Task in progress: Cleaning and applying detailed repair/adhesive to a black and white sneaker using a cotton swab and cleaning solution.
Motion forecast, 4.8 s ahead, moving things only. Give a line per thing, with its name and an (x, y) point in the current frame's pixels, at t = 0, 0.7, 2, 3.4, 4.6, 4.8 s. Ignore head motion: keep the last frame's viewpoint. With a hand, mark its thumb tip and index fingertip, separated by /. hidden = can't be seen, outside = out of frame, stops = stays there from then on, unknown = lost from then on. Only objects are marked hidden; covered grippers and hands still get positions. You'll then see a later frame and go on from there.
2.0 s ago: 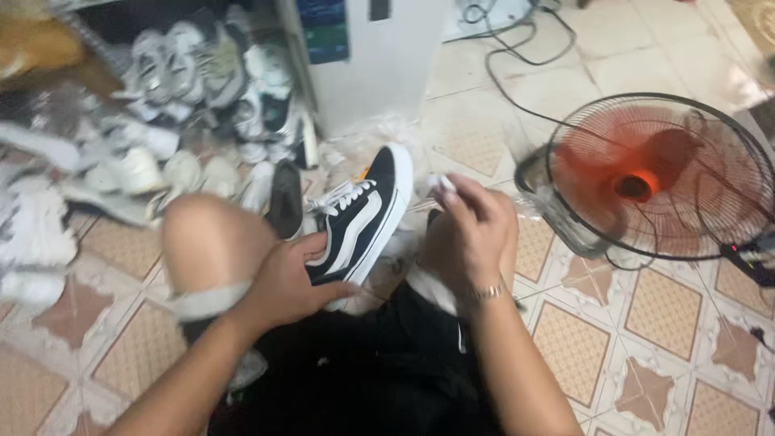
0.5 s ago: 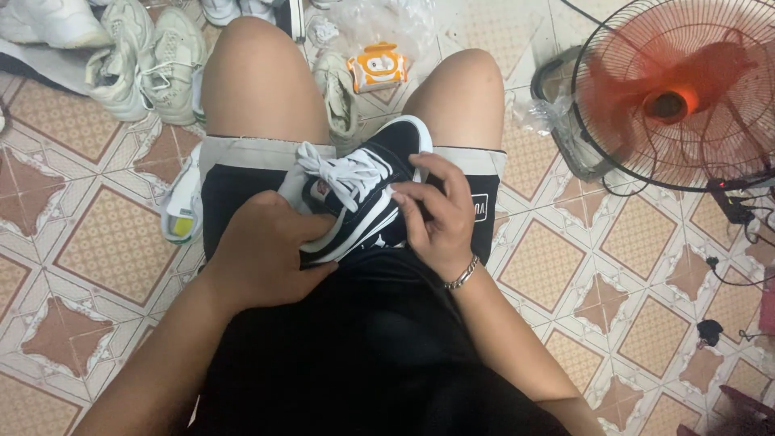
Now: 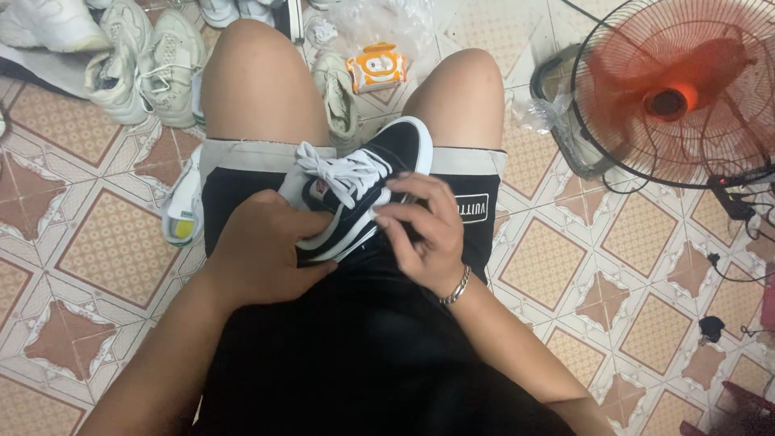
black and white sneaker: (357, 194) (357, 193) (369, 209) (362, 214) stops
small white cleaning wad: (375, 212) (398, 187) (408, 177) (363, 221) (374, 217) (371, 214)
left hand: (330, 270)/(331, 235) (327, 267)/(324, 225) (360, 266)/(352, 228) (376, 266)/(364, 234) (368, 267)/(360, 235) (367, 266)/(350, 239)
right hand: (381, 216)/(381, 210) (398, 193)/(401, 189) (414, 180)/(417, 174) (375, 224)/(369, 218) (384, 210)/(380, 205) (382, 224)/(374, 218)

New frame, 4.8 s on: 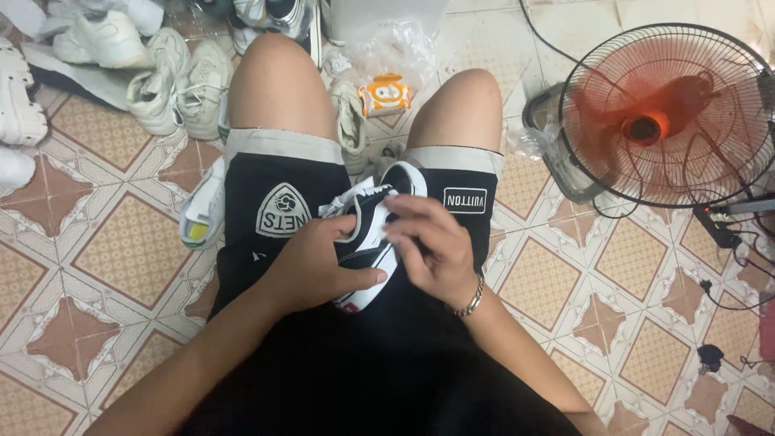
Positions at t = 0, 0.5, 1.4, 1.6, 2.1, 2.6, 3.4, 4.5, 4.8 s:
black and white sneaker: (373, 234) (388, 235) (398, 230) (399, 225) (404, 224) (403, 228) (398, 228) (391, 237) (378, 232)
small white cleaning wad: (384, 231) (446, 190) (429, 235) (436, 217) (440, 220) (442, 230) (428, 226) (430, 226) (392, 260)
left hand: (379, 280)/(363, 255) (376, 304)/(374, 261) (381, 326)/(376, 277) (382, 326)/(378, 280) (383, 330)/(376, 297) (381, 336)/(380, 303) (383, 333)/(377, 296) (359, 260)/(378, 254) (356, 238)/(370, 242)
right hand: (393, 242)/(386, 235) (451, 199)/(451, 192) (441, 234)/(437, 229) (446, 220)/(447, 215) (452, 221)/(453, 216) (453, 228)/(455, 226) (435, 233)/(436, 230) (436, 221)/(440, 217) (395, 260)/(395, 256)

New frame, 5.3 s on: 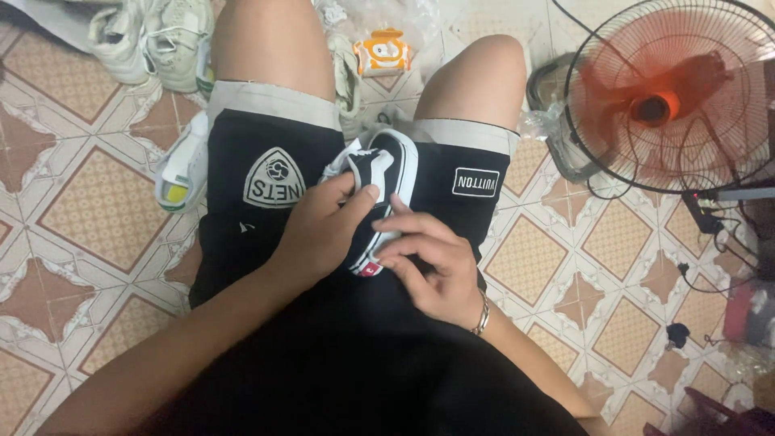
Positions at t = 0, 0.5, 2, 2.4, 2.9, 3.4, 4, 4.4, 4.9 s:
black and white sneaker: (378, 200) (376, 199) (373, 201) (375, 203) (371, 203) (391, 201) (440, 181) (431, 179) (418, 178)
small white cleaning wad: (374, 257) (395, 235) (391, 254) (383, 254) (388, 243) (443, 208) (469, 216) (491, 180) (460, 185)
left hand: (373, 190)/(370, 214) (374, 189)/(378, 206) (362, 192)/(361, 219) (368, 196)/(358, 218) (366, 199)/(372, 212) (381, 258)/(376, 217) (463, 192)/(466, 177) (469, 161)/(473, 157) (469, 139)/(469, 145)
right hand: (383, 256)/(384, 250) (400, 233)/(397, 232) (398, 254)/(399, 256) (390, 245)/(391, 247) (391, 246)/(389, 249) (445, 212)/(442, 208) (485, 214)/(484, 208) (495, 181)/(492, 182) (474, 184)/(476, 184)

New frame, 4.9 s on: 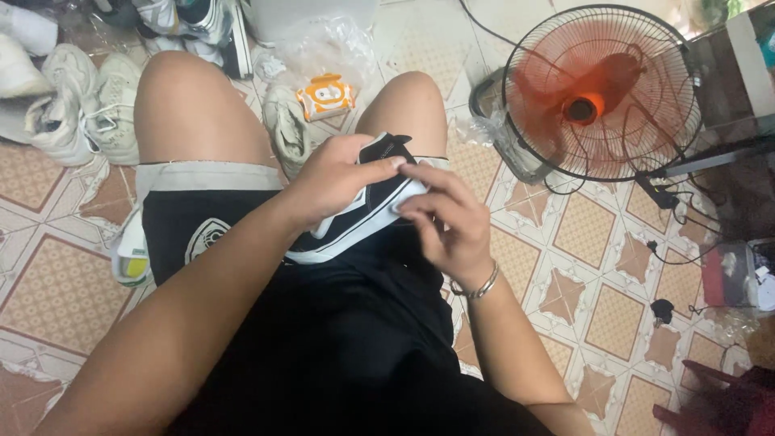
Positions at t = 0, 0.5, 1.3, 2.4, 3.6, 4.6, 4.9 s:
black and white sneaker: (357, 207) (358, 202) (357, 207) (372, 254) (350, 280) stops
small white cleaning wad: (396, 208) (426, 182) (399, 201) (465, 156) (389, 231) (388, 250) (380, 256)
left hand: (398, 162)/(402, 167) (399, 155)/(407, 162) (405, 168)/(408, 163) (416, 209)/(418, 186) (388, 256)/(391, 218) (388, 274)/(366, 210) (390, 284)/(366, 208)
right hand: (411, 205)/(410, 205) (435, 183)/(430, 182) (412, 201)/(409, 200) (473, 155)/(477, 152) (406, 218)/(403, 219) (400, 243)/(397, 240) (392, 254)/(391, 252)

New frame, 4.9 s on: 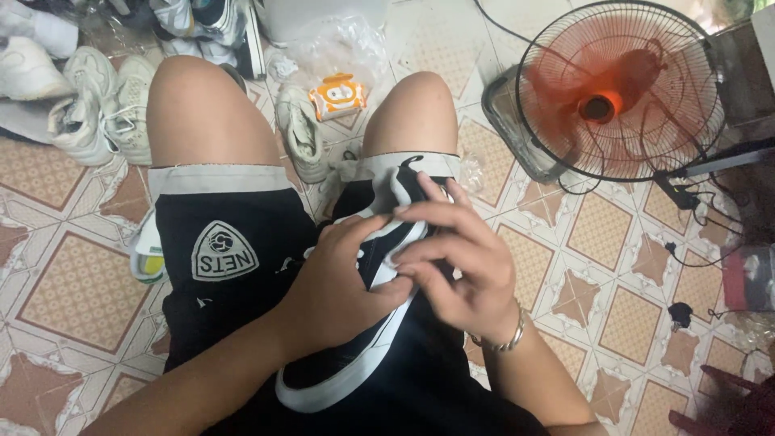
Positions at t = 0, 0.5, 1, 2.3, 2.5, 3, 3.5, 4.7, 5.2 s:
black and white sneaker: (363, 291) (362, 289) (365, 291) (357, 282) (359, 284) (357, 269) stops
small white cleaning wad: (394, 264) (400, 261) (404, 240) (372, 287) (360, 306) (427, 225) (395, 236) (377, 288) (383, 282)
left hand: (403, 290)/(379, 215) (403, 295)/(379, 212) (408, 327)/(384, 215) (377, 236)/(384, 221) (378, 241)/(381, 235) (370, 217)/(377, 208) (377, 221)/(381, 216) (377, 218)/(375, 208) (387, 219)/(378, 209)
right hand: (406, 262)/(405, 260) (414, 239)/(410, 237) (418, 244)/(410, 245) (380, 300)/(375, 303) (373, 306)/(371, 304) (431, 228)/(431, 224) (400, 237)/(401, 233) (381, 288)/(383, 286) (390, 271)/(388, 269)

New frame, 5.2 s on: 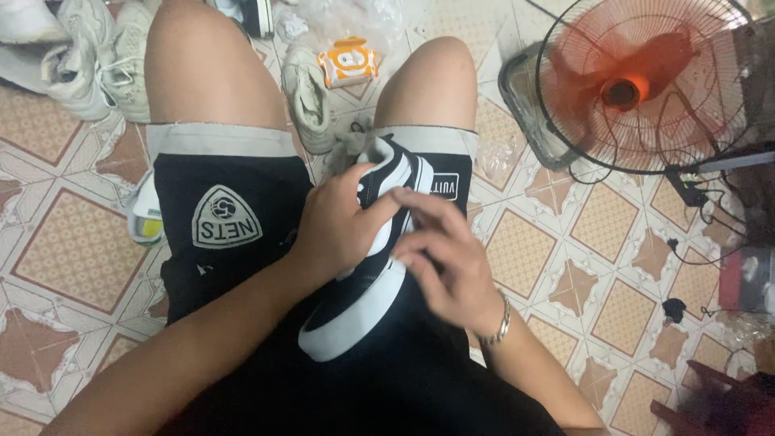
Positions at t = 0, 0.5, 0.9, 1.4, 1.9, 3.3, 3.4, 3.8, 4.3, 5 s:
small white cleaning wad: (395, 257) (403, 251) (385, 282) (406, 230) (395, 252) (406, 229) (404, 231) (393, 262) (409, 220) (488, 210)
left hand: (403, 191)/(392, 180) (403, 194)/(396, 179) (407, 199)/(389, 171) (382, 184)/(382, 177) (380, 186)/(375, 175) (382, 187)/(371, 173) (384, 186)/(371, 168) (387, 191)/(380, 177) (389, 187)/(375, 174) (430, 213)/(417, 183)
right hand: (403, 246)/(401, 244) (405, 252)/(403, 252) (394, 273)/(394, 275) (401, 240)/(403, 239) (400, 250)/(402, 247) (407, 240)/(407, 235) (403, 232)/(408, 229) (394, 257)/(402, 253) (406, 228)/(412, 221) (498, 208)/(494, 213)

